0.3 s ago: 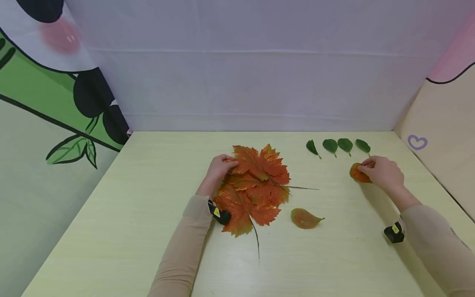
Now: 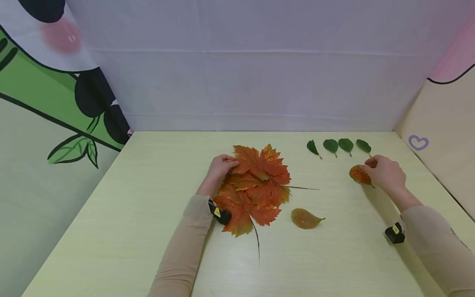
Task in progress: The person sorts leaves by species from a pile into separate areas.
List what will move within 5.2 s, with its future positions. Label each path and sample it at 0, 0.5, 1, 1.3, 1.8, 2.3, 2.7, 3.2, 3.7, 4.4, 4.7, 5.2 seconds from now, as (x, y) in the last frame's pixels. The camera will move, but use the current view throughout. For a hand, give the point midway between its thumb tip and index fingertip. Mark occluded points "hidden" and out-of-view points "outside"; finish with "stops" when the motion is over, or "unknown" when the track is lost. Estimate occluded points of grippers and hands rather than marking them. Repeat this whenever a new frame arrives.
small orange oval leaf: (305, 219) (305, 219) (305, 219) (305, 219) (302, 218) (304, 217) (310, 209) (330, 195) (342, 182) stops
right hand: (355, 165) (338, 169) (306, 195) (297, 220) (297, 225) (299, 221) (305, 212) (320, 195) (337, 184) (338, 176) (319, 175) (290, 175)

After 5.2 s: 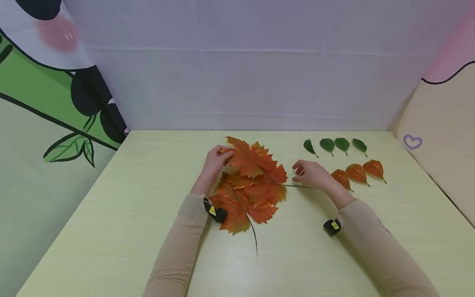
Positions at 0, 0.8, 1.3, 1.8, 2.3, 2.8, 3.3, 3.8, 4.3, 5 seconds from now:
large orange maple leaf: (246, 158) (230, 152) (208, 153) (188, 153) (179, 154) stops
left hand: (225, 151) (207, 141) (181, 145) (160, 145) (150, 147) (142, 144) (141, 141) (153, 146) (186, 167) (213, 197)
right hand: (286, 174) (269, 171) (271, 171) (272, 170) (280, 168) stops

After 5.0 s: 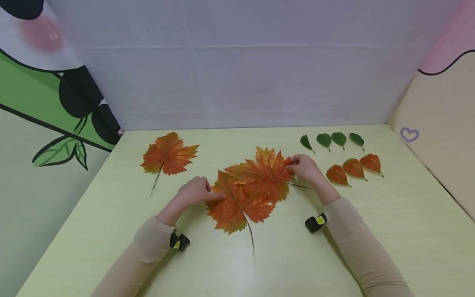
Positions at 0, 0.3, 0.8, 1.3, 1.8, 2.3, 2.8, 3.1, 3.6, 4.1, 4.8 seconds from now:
large orange maple leaf: (237, 205) (236, 205) (238, 203) (239, 206) (237, 205) (238, 207) (235, 196) (229, 187) (211, 168) (208, 161) (215, 155)
left hand: (209, 197) (210, 198) (215, 194) (215, 200) (210, 195) (208, 205) (206, 192) (203, 181) (188, 159) (184, 148) (185, 144)
right hand: (279, 166) (280, 166) (279, 167) (280, 166) (279, 167) (280, 167) (280, 166) (281, 165) (281, 165) (285, 165) (286, 177)

